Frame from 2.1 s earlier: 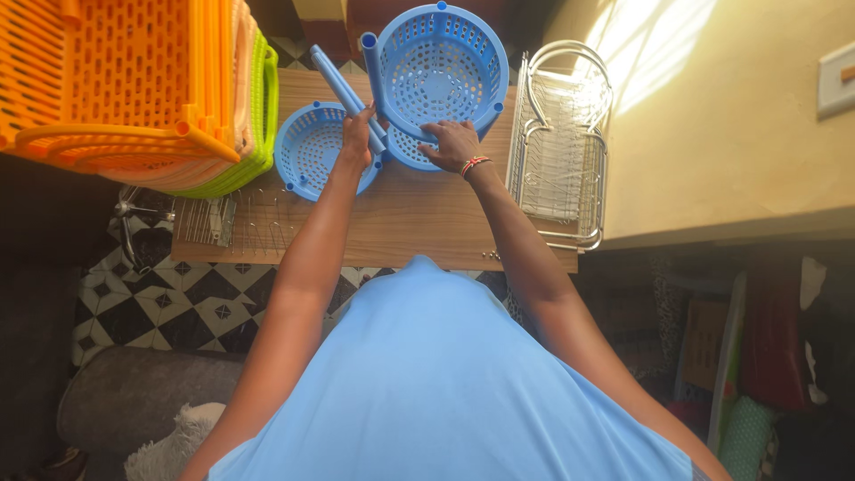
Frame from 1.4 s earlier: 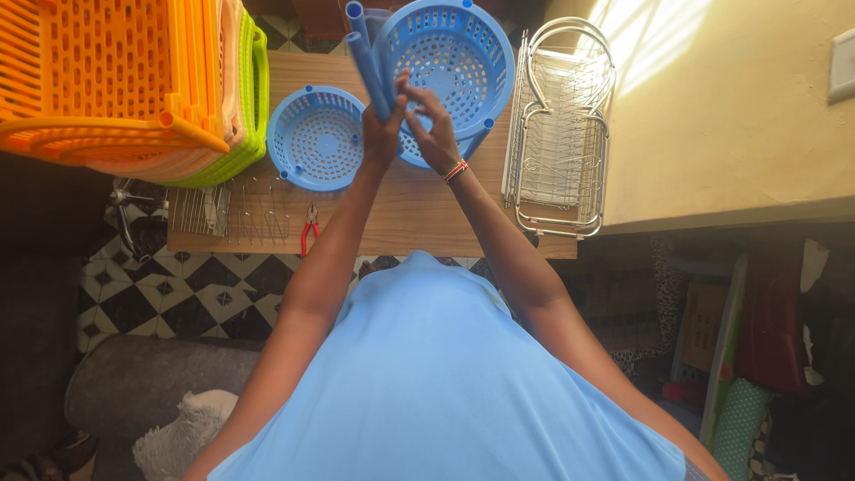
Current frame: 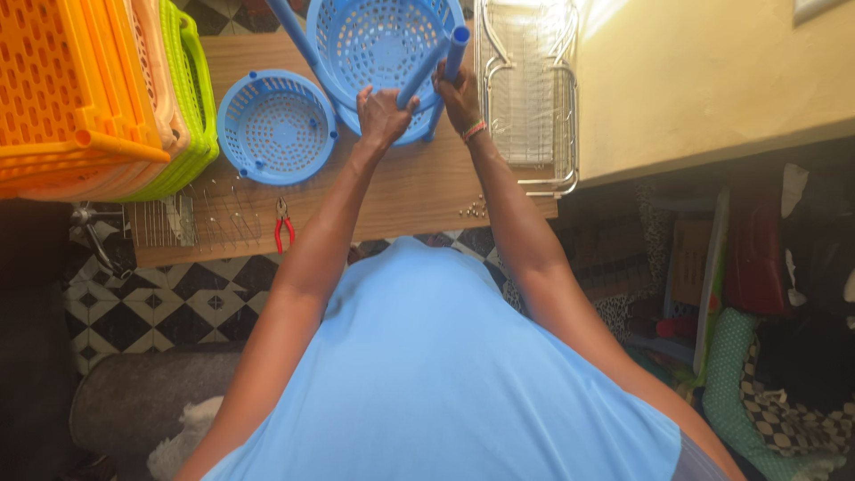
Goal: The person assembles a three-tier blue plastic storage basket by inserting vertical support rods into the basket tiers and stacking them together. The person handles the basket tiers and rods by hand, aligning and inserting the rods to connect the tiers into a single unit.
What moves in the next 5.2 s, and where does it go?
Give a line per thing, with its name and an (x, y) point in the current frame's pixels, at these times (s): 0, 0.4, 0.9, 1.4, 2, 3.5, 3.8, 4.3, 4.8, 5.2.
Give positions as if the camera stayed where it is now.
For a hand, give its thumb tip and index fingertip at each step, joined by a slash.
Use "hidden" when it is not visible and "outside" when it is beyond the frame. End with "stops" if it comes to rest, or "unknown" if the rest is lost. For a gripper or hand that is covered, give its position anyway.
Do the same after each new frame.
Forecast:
blue tiered basket stand: (385, 47) (392, 46) (394, 46) (390, 39) (385, 20) (384, 49) (386, 50) (388, 50) (382, 45) (379, 28)
blue plastic support rod: (422, 72) (423, 75) (403, 37) (399, 30) outside outside outside outside outside outside
left hand: (420, 97)/(413, 109) (423, 99)/(414, 109) (412, 74)/(399, 60) (406, 33)/(414, 29) outside outside outside outside outside outside
right hand: (434, 79)/(438, 74) (442, 48)/(442, 52) (475, 53)/(455, 23) (451, 32)/(432, 2) outside outside outside outside outside outside

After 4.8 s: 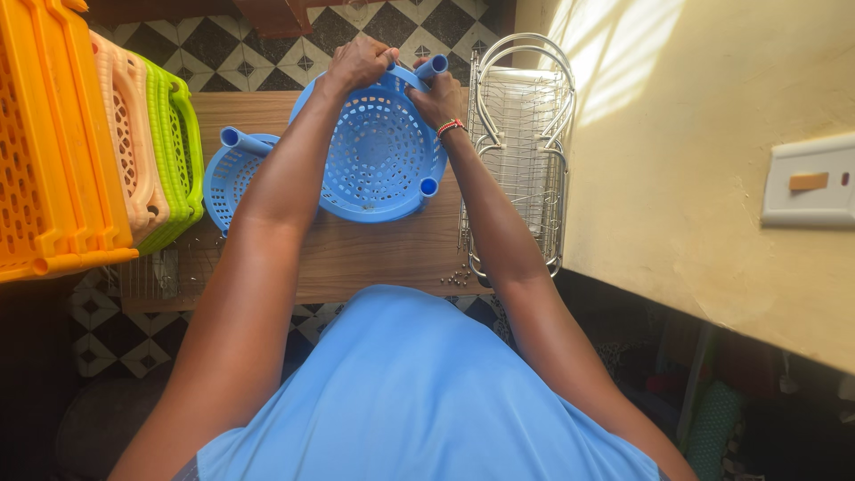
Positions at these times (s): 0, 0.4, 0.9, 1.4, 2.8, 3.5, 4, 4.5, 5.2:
blue tiered basket stand: (371, 147) (368, 128) (375, 146) (370, 159) (388, 147) (389, 129) (379, 137) (381, 141) (371, 140)
blue plastic support rod: (427, 188) (427, 188) (384, 203) (287, 188) (347, 244) (347, 244) hidden hidden hidden
blue plastic support rod: (430, 69) (448, 64) (467, 106) (447, 201) (468, 176) (446, 164) (443, 165) (473, 148) (443, 146)
left hand: (396, 54)/(392, 61) (368, 111)/(372, 98) (405, 222)/(392, 208) (322, 201)/(307, 188) (464, 161)/(457, 148) (440, 174)/(437, 165) (403, 177)/(416, 166) (404, 177)/(414, 168) (402, 175)/(408, 165)
right hand: (408, 86)/(417, 66) (417, 83)/(427, 63) (439, 108)/(459, 93) (435, 191)/(450, 179) (462, 159)/(459, 141) (446, 167)/(447, 140) (437, 163)/(437, 141) (455, 146)/(456, 146) (425, 126)/(436, 146)

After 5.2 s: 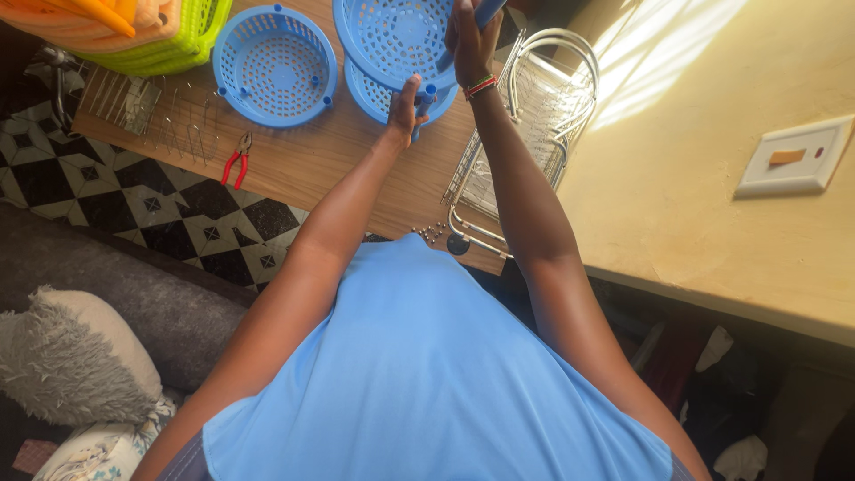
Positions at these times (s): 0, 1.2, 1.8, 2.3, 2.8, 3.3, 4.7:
blue plastic support rod: (470, 29) (463, 46) (474, 31) (471, 33) (472, 27) (458, 51) (446, 48)
right hand: outside/(463, 30) (450, 9)/(450, 33) (462, 5)/(457, 33) (456, 7)/(449, 21) (458, 8)/(456, 22) (445, 24)/(446, 50) (433, 13)/(444, 35)

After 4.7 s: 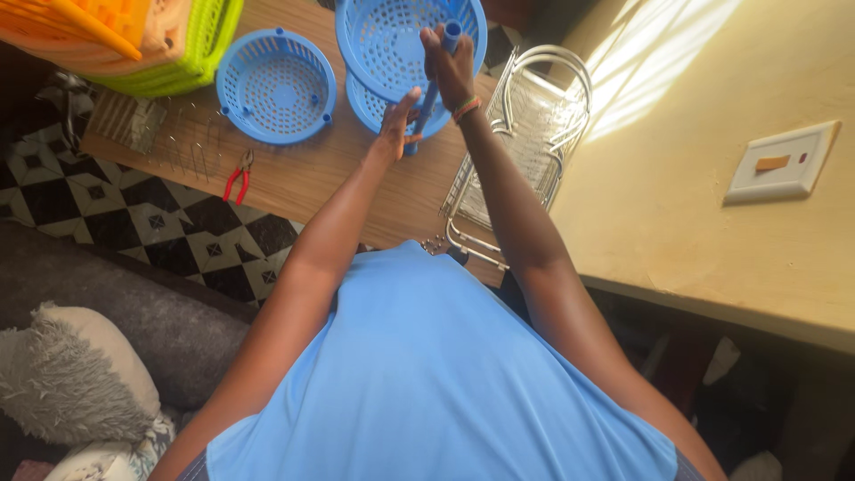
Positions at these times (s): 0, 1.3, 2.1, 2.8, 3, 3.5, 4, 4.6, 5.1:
blue tiered basket stand: (405, 48) (428, 65) (382, 98) stops
round blue plastic basket: (275, 87) (275, 87) (275, 87) (275, 87) (275, 87) (290, 150) (281, 165) (313, 157) (376, 117)
blue plastic support rod: hidden outside (309, 74) stops
blue plastic support rod: (438, 69) (519, 54) (442, 120) stops
left hand: (417, 93)/(412, 98) outside (313, 91)/(317, 83) (183, 160)/(183, 153) (182, 168)/(181, 159) (200, 172)/(197, 167) (172, 174)/(174, 163) (207, 208)/(222, 195) (264, 192)/(257, 152)
right hand: (424, 38)/(436, 58) (517, 30)/(512, 55) (455, 66)/(453, 60) (261, 146)/(262, 144) (254, 164)/(260, 165) (262, 172)/(270, 171) (277, 189)/(280, 183) (364, 183)/(361, 161) (459, 171)/(457, 139)

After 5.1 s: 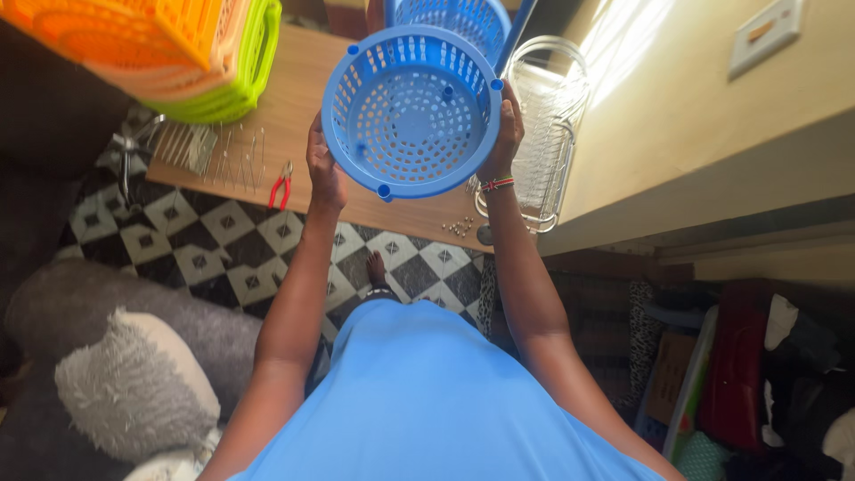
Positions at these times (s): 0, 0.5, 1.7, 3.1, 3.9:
blue tiered basket stand: (452, 19) (452, 19) (452, 19) outside outside
round blue plastic basket: (412, 112) (444, 30) outside outside outside
blue plastic support rod: (514, 35) (514, 35) (514, 35) (504, 9) (504, 4)
left hand: (337, 143)/(328, 113) (376, 43)/outside outside outside outside
right hand: (509, 107)/(503, 83) (528, 43)/(535, 13) outside outside outside

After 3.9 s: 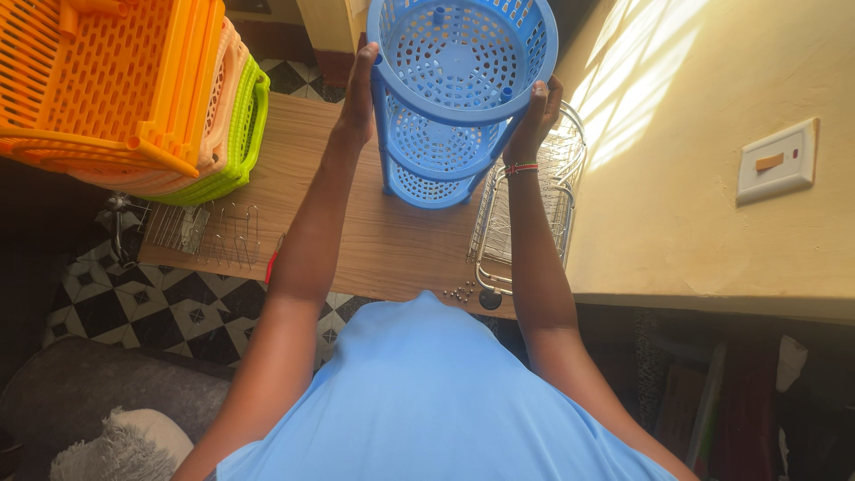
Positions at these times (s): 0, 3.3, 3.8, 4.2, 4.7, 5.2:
blue tiered basket stand: (436, 150) hidden (313, 205) (328, 196) (298, 237) (276, 260)
round blue plastic basket: (461, 51) hidden hidden (453, 90) (389, 30) (384, 35)
blue plastic support rod: (508, 134) hidden hidden (445, 131) stops

